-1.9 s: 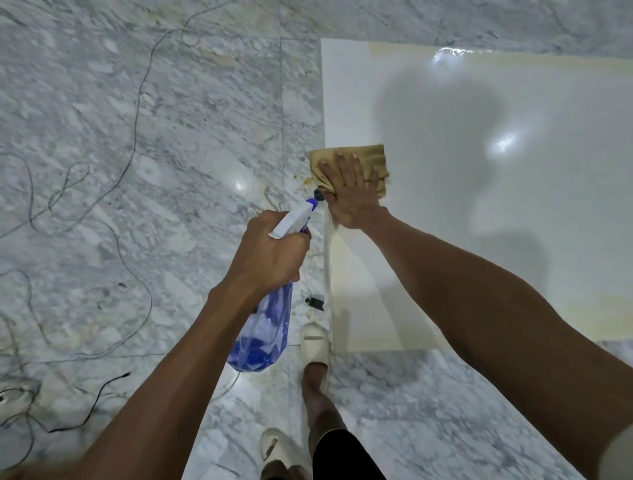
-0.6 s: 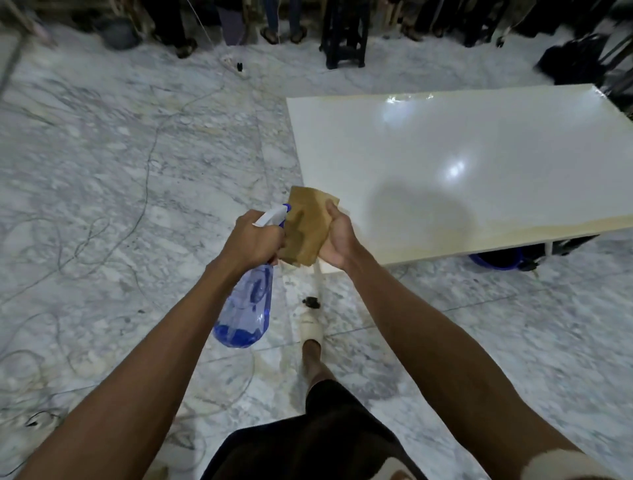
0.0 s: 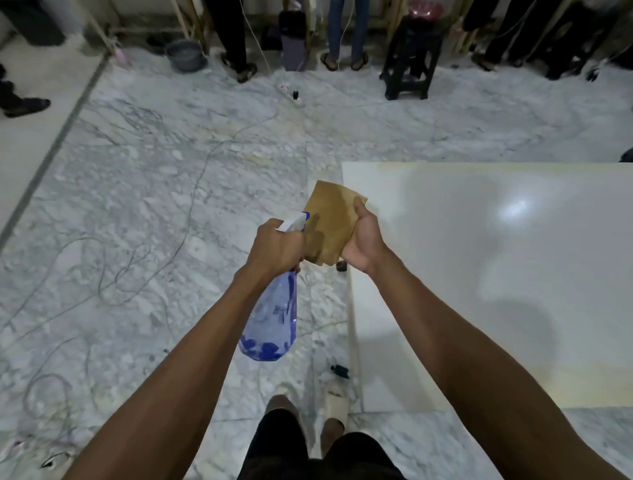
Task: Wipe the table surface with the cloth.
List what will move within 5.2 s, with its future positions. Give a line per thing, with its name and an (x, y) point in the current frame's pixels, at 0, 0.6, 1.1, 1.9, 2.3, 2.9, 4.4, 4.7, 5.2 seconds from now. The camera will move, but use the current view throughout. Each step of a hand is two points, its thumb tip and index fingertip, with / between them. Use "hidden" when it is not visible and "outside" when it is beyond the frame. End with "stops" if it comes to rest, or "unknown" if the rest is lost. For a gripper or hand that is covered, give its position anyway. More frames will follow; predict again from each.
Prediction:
blue translucent spray bottle: (275, 299) (268, 220) (267, 225) (280, 250) (285, 273) (297, 341) outside outside outside
folded tan cloth: (331, 222) (360, 149) (355, 165) (358, 180) (359, 192) (364, 239) (376, 389) (389, 427) (449, 396)
left hand: (300, 232)/(297, 244) (283, 180)/(282, 192) (282, 193)/(282, 202) (294, 214)/(293, 219) (298, 234)/(298, 239) (308, 293)/(308, 301) (292, 460)/(286, 475) (300, 478)/outside (363, 462)/(358, 453)
right hand: (357, 200)/(327, 206) (346, 154)/(351, 148) (333, 165)/(352, 152) (342, 188)/(351, 170) (346, 210)/(350, 183) (351, 255)/(353, 226) (371, 419)/(366, 375) (387, 444)/(398, 417) (468, 409)/(466, 381)

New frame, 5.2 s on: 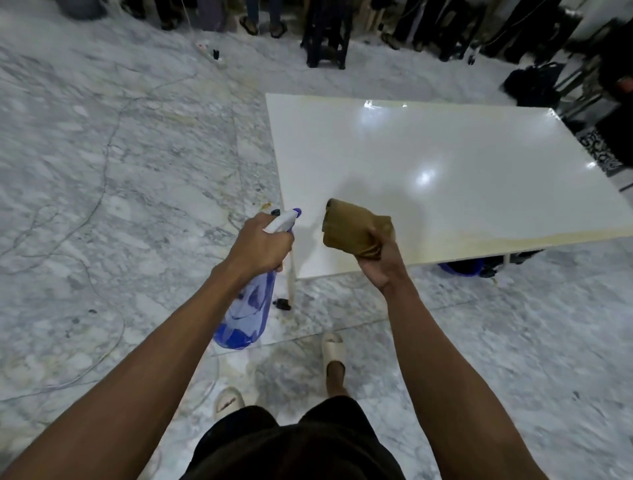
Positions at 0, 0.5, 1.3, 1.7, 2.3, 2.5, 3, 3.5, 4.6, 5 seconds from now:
blue translucent spray bottle: (251, 292) (324, 269) (442, 341) (448, 327) (453, 323) (460, 317) (490, 329) (504, 325) (530, 319) (544, 321)
folded tan cloth: (354, 229) (336, 186) (359, 263) (333, 213) (302, 256) (304, 256) (327, 258) (368, 258) (388, 256) (407, 253)
left hand: (286, 236)/(284, 246) (321, 218)/(321, 227) (405, 299)/(406, 303) (409, 306)/(409, 307) (416, 317)/(415, 314) (426, 311)/(426, 308) (458, 326)/(458, 326) (474, 321)/(473, 320) (498, 313)/(499, 312) (516, 312)/(511, 315)
right hand: (366, 228)/(367, 220) (347, 169)/(328, 181) (359, 234)/(346, 260) (337, 219)/(320, 221) (317, 282)/(295, 280) (317, 280)/(294, 275) (341, 281)/(318, 272) (390, 282)/(357, 275) (402, 271)/(372, 260) (418, 269)/(393, 256)

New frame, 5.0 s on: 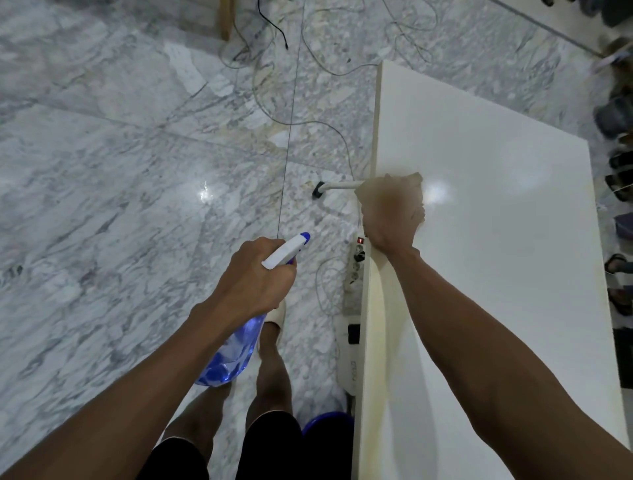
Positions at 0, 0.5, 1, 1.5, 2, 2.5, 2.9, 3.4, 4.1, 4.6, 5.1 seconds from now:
blue translucent spray bottle: (247, 332) (252, 400) outside outside outside outside outside outside outside outside outside
folded tan cloth: (392, 197) (392, 262) (389, 361) outside outside outside outside outside outside outside outside
left hand: (285, 266)/(278, 274) (292, 334)/(289, 338) (309, 435)/(310, 430) outside outside outside outside outside outside outside outside
right hand: (366, 205)/(389, 181) (364, 266)/(394, 241) (356, 368)/(392, 342) outside outside outside outside outside outside outside outside

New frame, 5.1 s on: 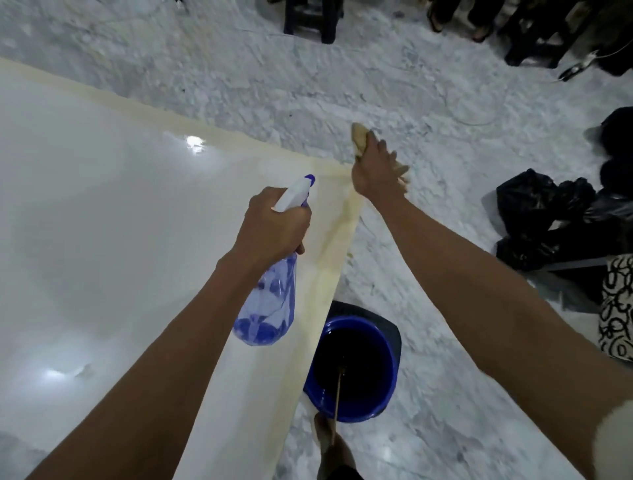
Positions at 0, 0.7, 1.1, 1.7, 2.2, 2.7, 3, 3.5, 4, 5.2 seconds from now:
blue translucent spray bottle: (273, 280) (252, 315) (233, 355) outside outside outside outside outside outside (294, 320)
folded tan cloth: (376, 155) (351, 180) (340, 209) (300, 330) (262, 442) outside outside outside (393, 367) (357, 181)
left hand: (298, 206)/(293, 224) (269, 250)/(271, 258) (257, 287)/(264, 287) (159, 478)/(177, 451) outside outside outside outside (334, 459)/(328, 468) (327, 263)/(322, 267)
right hand: (358, 163)/(372, 141) (323, 189)/(336, 171) (311, 223)/(325, 202) (264, 345)/(286, 315) (215, 473)/(243, 431) outside outside outside (462, 365)/(395, 336) (334, 188)/(340, 176)

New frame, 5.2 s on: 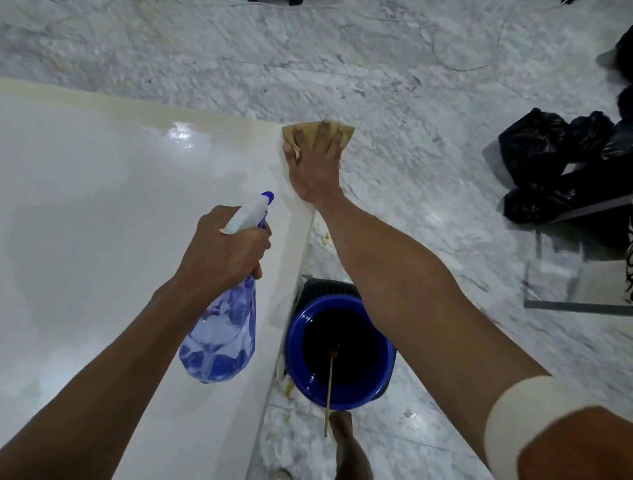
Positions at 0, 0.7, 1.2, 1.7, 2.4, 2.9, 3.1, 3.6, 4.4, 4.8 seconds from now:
blue translucent spray bottle: (228, 308) (232, 354) (207, 468) outside outside outside outside outside (484, 208) (411, 4)
folded tan cloth: (318, 139) (308, 179) (291, 259) (270, 352) (236, 447) outside outside outside (544, 97) outside
left hand: (260, 233)/(264, 240) (277, 279)/(281, 277) (249, 402)/(253, 382) outside outside outside outside outside (486, 107)/(498, 117) outside
right hand: (291, 150)/(299, 137) (276, 201)/(287, 176) (242, 292)/(260, 257) (213, 393)/(231, 353) outside/(204, 442) outside outside outside (570, 41)/(525, 73) outside

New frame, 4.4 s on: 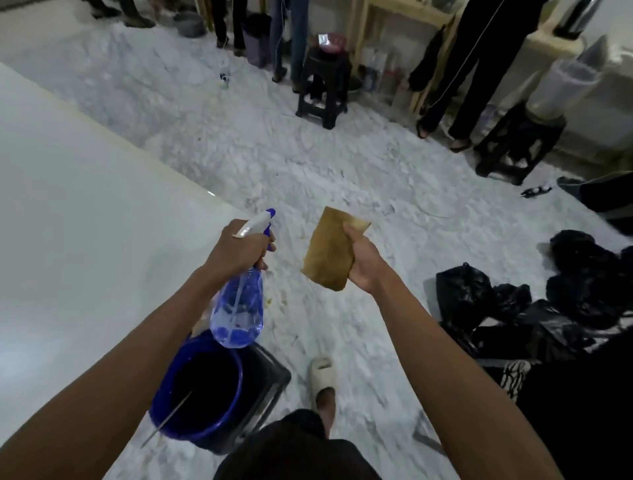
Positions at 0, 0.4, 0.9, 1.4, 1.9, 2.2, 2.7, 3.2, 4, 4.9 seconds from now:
blue translucent spray bottle: (242, 289) (268, 181) (245, 96) (162, 52) (92, 12) (50, 15) outside outside outside (26, 85)
folded tan cloth: (332, 248) (325, 154) (267, 68) (180, 39) (99, 10) outside outside outside outside (31, 91)
left hand: (260, 240)/(267, 247) (279, 141)/(284, 144) (236, 70)/(242, 69) (150, 24)/(154, 29) outside outside outside outside outside outside/(9, 85)
right hand: (343, 226)/(329, 233) (331, 131)/(321, 142) (266, 45)/(260, 62) (174, 15)/(170, 33) outside/(91, 7) outside outside outside outside (16, 101)/(11, 99)

